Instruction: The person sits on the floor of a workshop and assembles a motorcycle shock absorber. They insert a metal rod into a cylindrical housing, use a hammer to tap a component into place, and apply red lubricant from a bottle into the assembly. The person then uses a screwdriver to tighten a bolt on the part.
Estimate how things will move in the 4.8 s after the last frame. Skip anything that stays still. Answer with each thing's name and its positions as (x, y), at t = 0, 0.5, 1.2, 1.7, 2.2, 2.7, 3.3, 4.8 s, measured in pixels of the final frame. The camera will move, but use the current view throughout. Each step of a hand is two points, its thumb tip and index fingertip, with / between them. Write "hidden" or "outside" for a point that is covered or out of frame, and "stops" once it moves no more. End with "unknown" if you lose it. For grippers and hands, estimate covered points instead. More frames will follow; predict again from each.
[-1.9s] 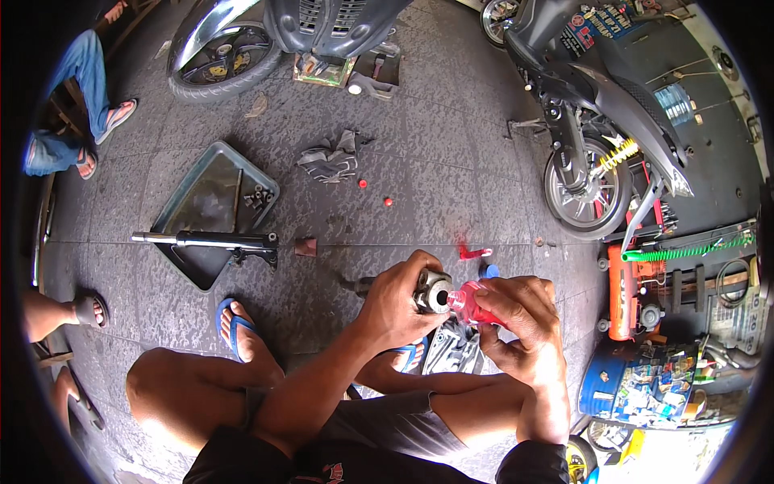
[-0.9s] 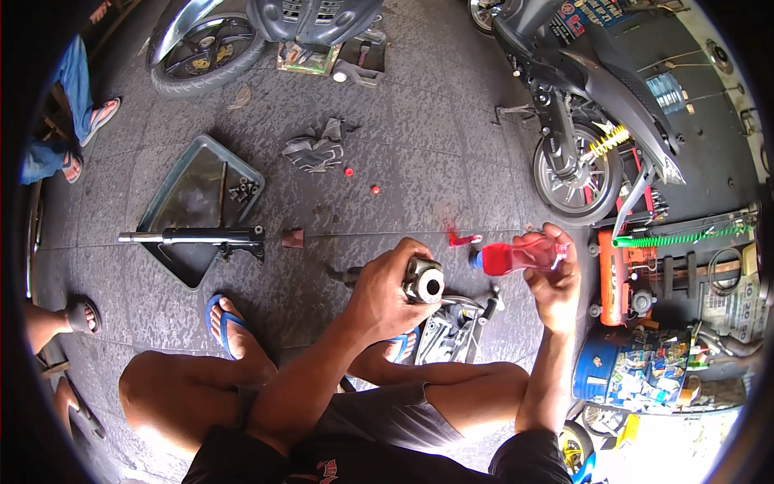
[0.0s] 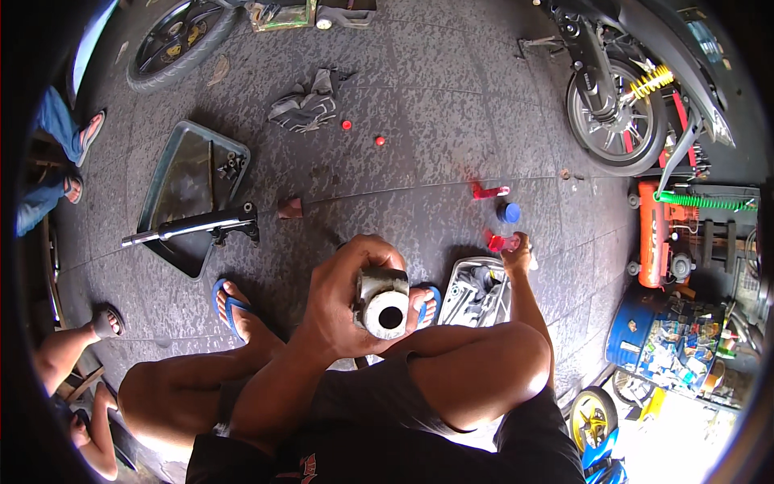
black fork leg with silver end: (382, 305) (399, 298) (350, 324) (321, 340) (322, 333) (328, 325) (334, 316) (360, 267)
left hand: (413, 296)/(395, 266) (429, 293)/(409, 260) (383, 306)/(368, 275) (358, 308)/(350, 275) (376, 315)/(367, 276) (375, 315)/(366, 272) (382, 313)/(372, 265) (442, 299)/(431, 258)
right hand: (504, 250)/(517, 233) (520, 245)/(542, 230) (295, 345)/(306, 269) (281, 350)/(280, 293) (285, 342)/(289, 285) (291, 336)/(296, 274) (297, 325)/(304, 265) (357, 133)/(368, 120)

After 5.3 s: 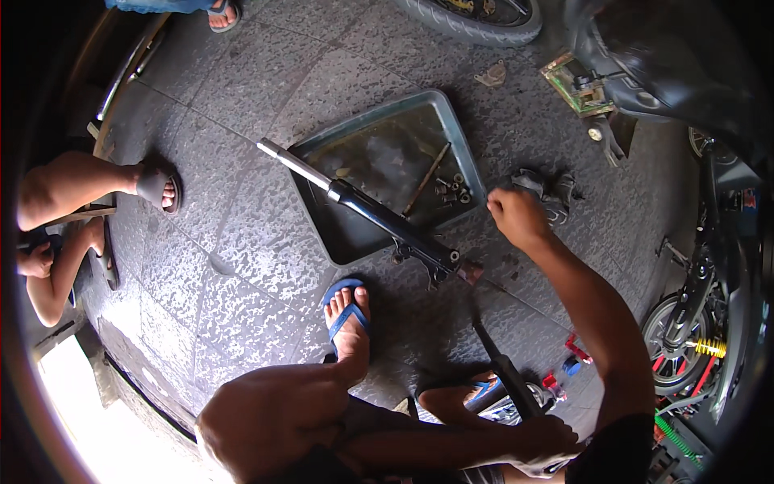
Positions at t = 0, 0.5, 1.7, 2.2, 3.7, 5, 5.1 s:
black fork leg with silver end: (518, 390) (519, 381) (532, 379) (537, 439) (528, 460) (551, 437) (547, 438)
black fork leg with chrome tube and brake bracket: (365, 207) (365, 207) (365, 207) (365, 207) (365, 207) (426, 280) (448, 306)
short dark metal bolt: hidden hidden (604, 270) (579, 440) (524, 444) (569, 432) (564, 432)
left hand: (557, 460)/(563, 450) (562, 466)/(571, 454) (573, 443)/(593, 415) (544, 440)/(561, 431) (516, 458)/(536, 453) (456, 278)/(476, 277) (497, 308)/(518, 313)
right hand: (490, 202)/(492, 199) (467, 196)/(473, 198) (600, 282)/(602, 274) (572, 450)/(576, 439) (519, 449)/(524, 443) (567, 441)/(564, 428) (563, 440)/(560, 428)

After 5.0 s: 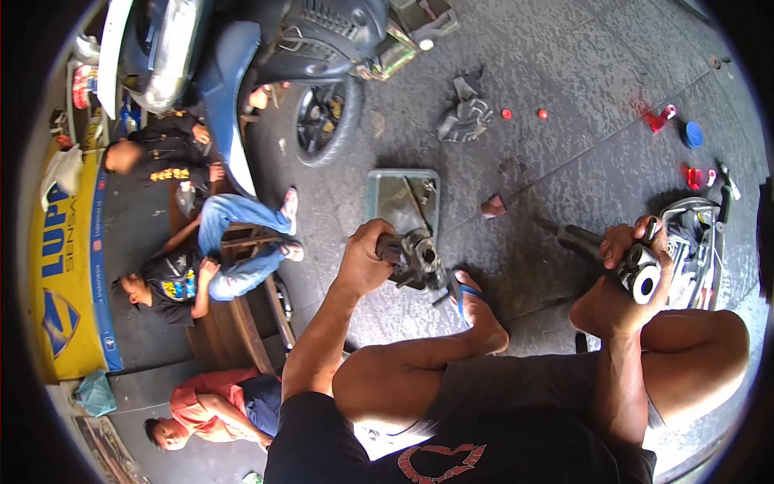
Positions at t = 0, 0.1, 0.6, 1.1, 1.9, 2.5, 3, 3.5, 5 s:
black fork leg with silver end: (623, 263) (623, 268) (624, 283) (617, 286) (594, 274) (565, 252) (537, 246) (555, 212) (559, 202)
black fork leg with chrome tube and brake bracket: (409, 257) (396, 260) (386, 243) (408, 215) (400, 252) stops
short dark metal bolt: (652, 229) (650, 235) (643, 250) (640, 253) (611, 227) (566, 271) hidden hidden hidden
left hand: (390, 246)/(388, 237) (388, 240)/(379, 235) (386, 222)/(378, 218) (396, 235)/(397, 212) (443, 239)/(438, 211) (588, 266)/(584, 225) (535, 242)/(556, 220) (541, 196)/(562, 186) (544, 189)/(563, 171)
right hand: (666, 244)/(638, 232) (662, 246)/(636, 237) (658, 261)/(635, 248) (653, 262)/(631, 255) (617, 235)/(594, 230) (587, 299)/(579, 249) (755, 238)/(761, 205) (678, 230)/(690, 222) (691, 297)/(695, 296)

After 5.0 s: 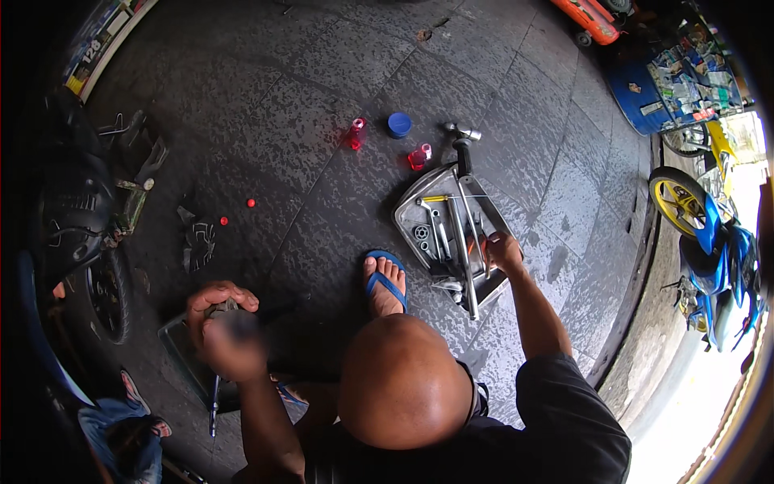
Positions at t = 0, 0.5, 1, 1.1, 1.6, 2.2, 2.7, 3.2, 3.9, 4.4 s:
black fork leg with silver end: (230, 319) (253, 340) (261, 331) (257, 332) (259, 334) (257, 334) (248, 355) (244, 363) stops
L-shaped metal hex key: hidden hidden (286, 294) (223, 337) (226, 345) (244, 335) (223, 382) hidden hidden (208, 390)
left hand: (208, 322)/(224, 289) (276, 320)/(250, 312) (279, 309)/(249, 308) (273, 313)/(243, 311) (277, 319)/(241, 315) (278, 319)/(241, 313) (272, 326)/(254, 323) (271, 324)/(254, 321) (268, 325)/(255, 321) (260, 323)/(246, 317)
right hand: (487, 243)/(491, 238) (503, 227)/(509, 228) (283, 312)/(269, 294) (240, 357)/(221, 347) (246, 357)/(222, 353) (254, 354)/(236, 339) (225, 382)/(204, 371) (222, 388)/(221, 366) (220, 388)/(234, 356) (233, 424)/(208, 377)

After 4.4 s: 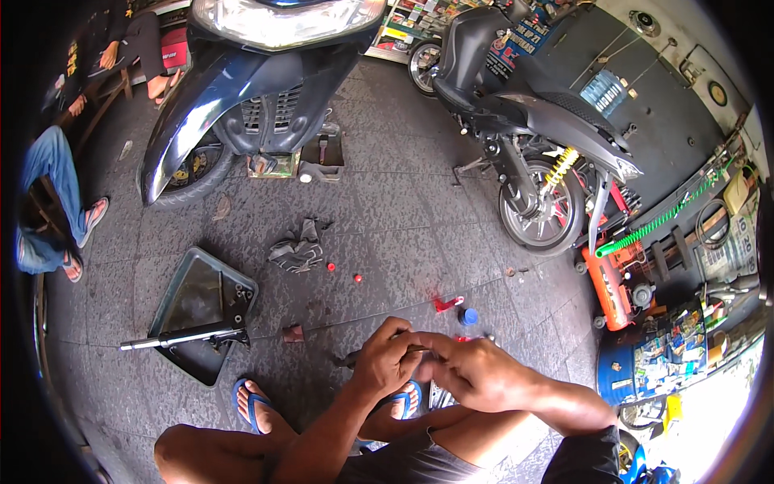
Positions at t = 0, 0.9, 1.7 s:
right hand: (423, 375)/(416, 344) (424, 358)/(426, 335) (421, 335)/(418, 349)

